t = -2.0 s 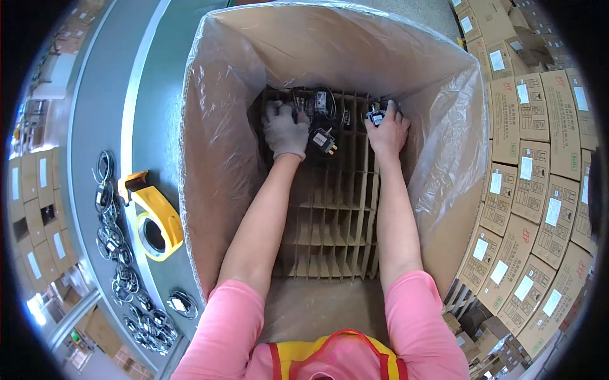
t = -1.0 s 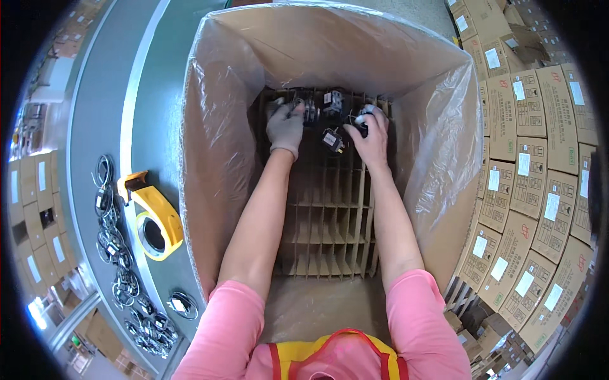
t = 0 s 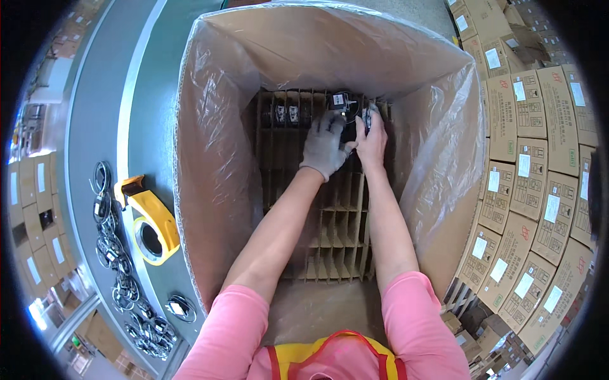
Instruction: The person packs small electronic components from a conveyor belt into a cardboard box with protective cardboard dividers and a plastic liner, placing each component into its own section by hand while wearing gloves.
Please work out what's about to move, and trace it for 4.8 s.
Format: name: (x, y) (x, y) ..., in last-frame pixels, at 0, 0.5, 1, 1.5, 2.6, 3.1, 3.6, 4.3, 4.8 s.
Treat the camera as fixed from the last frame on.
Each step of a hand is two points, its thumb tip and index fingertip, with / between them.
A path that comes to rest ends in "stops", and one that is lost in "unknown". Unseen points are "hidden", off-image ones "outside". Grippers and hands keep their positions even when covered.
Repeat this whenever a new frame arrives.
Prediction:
black adapter with coiled cable: (336, 130) (327, 122) (313, 104) (306, 109) hidden hidden hidden hidden hidden
black adapter with coiled cable: (341, 103) (341, 103) (364, 113) (361, 115) hidden hidden hidden hidden hidden
black adapter with coiled cable: hidden hidden hidden hidden hidden hidden (174, 346) (187, 358) (187, 358)
black adapter with coiled cable: hidden hidden hidden hidden hidden (149, 302) (149, 302) (145, 314) (171, 349)
left hand: (346, 144)/(341, 119) (337, 128)/(324, 111) (300, 99)/(301, 97) (320, 125)/(315, 110) (238, 361)/(229, 357) (184, 343)/(166, 344) (185, 359)/(175, 360) (171, 344)/(168, 342) (181, 361)/(180, 361)
right hand: (361, 118)/(373, 108) (366, 108)/(375, 99) (372, 110)/(376, 118) (359, 123)/(368, 117) (180, 347)/(155, 334) (188, 349)/(167, 351) (182, 339)/(166, 339) (160, 333)/(145, 332) (166, 352)/(159, 349)

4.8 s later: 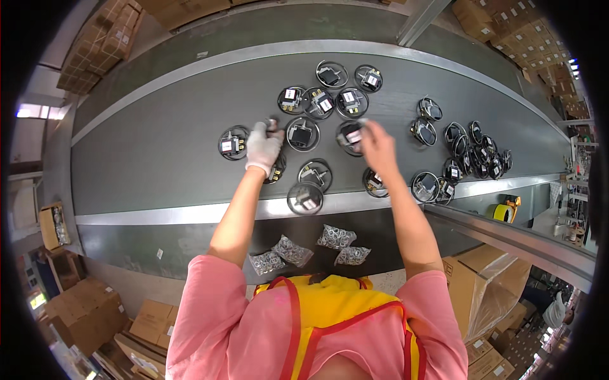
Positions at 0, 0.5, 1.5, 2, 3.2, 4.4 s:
black adapter with coiled cable: (234, 142) (234, 142) (234, 142) (234, 142) (207, 156) hidden
black adapter with coiled cable: (315, 176) (315, 176) (322, 171) (347, 152) (273, 155) hidden
black adapter with coiled cable: (353, 138) (382, 130) stops
black adapter with coiled cable: (304, 199) (304, 199) (286, 202) (307, 174) (265, 171) hidden
left hand: (283, 131)/(275, 125) (301, 141)/(301, 128) (293, 211)/(292, 200) (299, 203)/(301, 192) (220, 164)/(213, 163) (293, 137)/(291, 130)
right hand: (365, 134)/(365, 122) (339, 87)/(335, 67) (330, 166)/(338, 161) (346, 174)/(345, 163) (287, 175)/(279, 166) (348, 102)/(355, 87)

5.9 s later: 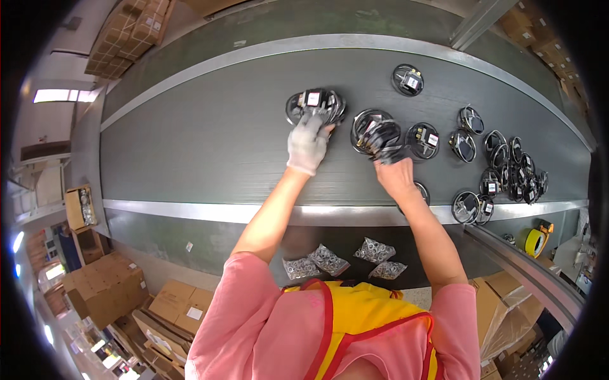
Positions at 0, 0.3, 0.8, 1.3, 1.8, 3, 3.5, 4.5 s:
bunch of black corded adapters: (317, 106) (327, 84) (286, 112) (323, 111) (406, 155) (508, 307) (517, 273) (505, 264)
bunch of black corded adapters: (378, 135) (398, 139) (454, 224) (422, 210) (442, 255) (508, 304) (498, 300) (498, 295)
left hand: (331, 125)/(327, 118) (319, 106)/(320, 97) (298, 122)/(297, 121) (331, 131)/(323, 116) (409, 182)/(401, 170) (502, 314)/(508, 305) (512, 282)/(515, 273) (505, 257)/(507, 251)
right hand: (372, 160)/(376, 148) (390, 155)/(395, 150) (437, 237)/(447, 230) (416, 223)/(421, 220) (427, 265)/(433, 264) (512, 297)/(510, 299) (502, 294)/(498, 297) (493, 304)/(494, 305)

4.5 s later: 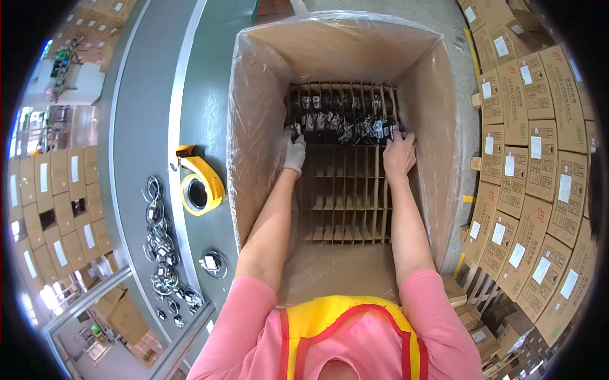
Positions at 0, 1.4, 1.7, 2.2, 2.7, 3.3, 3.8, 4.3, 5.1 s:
bunch of black corded adapters: (319, 123) (323, 125) (324, 127) (327, 125) (335, 128) (337, 127) (350, 131) (354, 131) hidden
bunch of black corded adapters: (375, 129) (375, 133) (373, 130) (370, 133) (375, 129) (375, 128) (390, 128) (390, 135) hidden
left hand: (301, 135)/(295, 130) (315, 142)/(312, 136) (323, 139)/(316, 133) (313, 133)/(306, 126) (342, 140)/(336, 131) (351, 135)/(343, 124) (369, 145)/(367, 132) (362, 147)/(364, 139) (278, 296)/(269, 286)
right hand: (390, 140)/(396, 133) (391, 139)/(396, 128) (366, 142)/(381, 117) (370, 146)/(375, 130) (383, 137)/(387, 130) (373, 132)/(379, 121) (394, 131)/(397, 124) (391, 136)/(398, 130) (205, 162)/(196, 150)

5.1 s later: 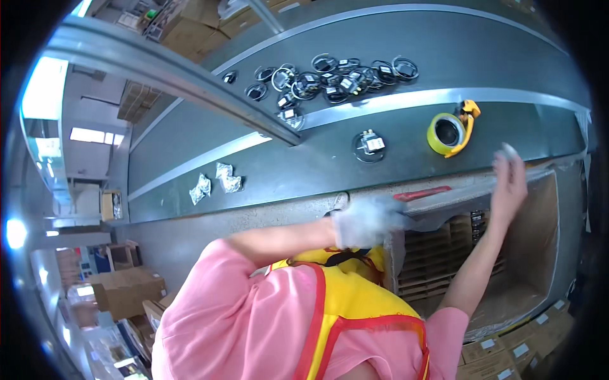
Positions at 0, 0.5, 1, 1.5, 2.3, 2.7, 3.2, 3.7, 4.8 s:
black adapter with coiled cable: hidden hidden (300, 74) (300, 74) (298, 72) (306, 60) (308, 51) (308, 51) hidden
black adapter with coiled cable: (229, 77) (229, 77) (229, 77) (229, 77) (229, 77) (229, 77) (229, 77) (229, 77) (256, 69)
black adapter with coiled cable: hidden hidden (234, 100) (234, 100) (234, 100) (234, 100) (234, 100) (219, 99) hidden
bunch of black corded adapters: hidden hidden hidden hidden hidden hidden hidden (292, 99) (334, 33)
left hand: (387, 233)/(403, 225) (290, 143)/(280, 122) (307, 104)/(297, 86) (256, 95)/(251, 88) (284, 112)/(282, 100) (277, 107)/(260, 95) (257, 122)/(252, 112) (223, 99)/(221, 101) (267, 77)/(264, 73)
right hand: (502, 161)/(505, 150) (320, 112)/(308, 100) (358, 66)/(353, 60) (370, 61)/(364, 48) (306, 73)/(302, 62) (311, 54)/(317, 51) (288, 87)/(288, 86) (289, 112)/(295, 108) (330, 38)/(334, 45)

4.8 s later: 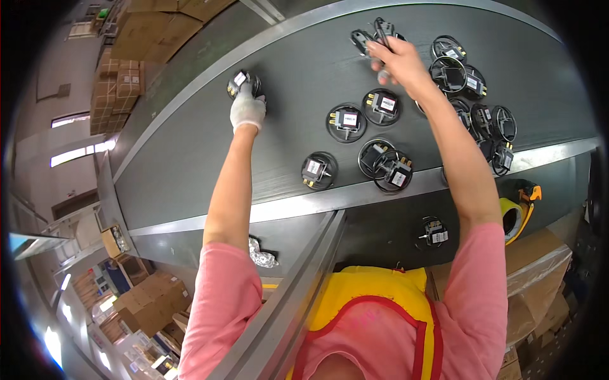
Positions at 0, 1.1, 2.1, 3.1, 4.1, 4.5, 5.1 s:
bunch of black corded adapters: (377, 40) (447, 171) (373, 65) (408, 88) (352, 144) (440, 62) (455, 93)
bunch of black corded adapters: hidden (397, 119) (253, 142) (253, 167) (284, 131) (282, 128) (324, 88)
left hand: (263, 95)/(257, 88) (387, 147)/(387, 139) (266, 148)/(265, 148) (265, 174)/(261, 174) (301, 152)/(293, 145) (296, 146)/(292, 141) (341, 110)/(337, 99)
right hand: (372, 50)/(376, 60) (433, 192)/(433, 196) (360, 92)/(371, 80) (393, 114)/(394, 110) (345, 167)/(350, 158) (414, 83)/(424, 77) (445, 108)/(448, 104)

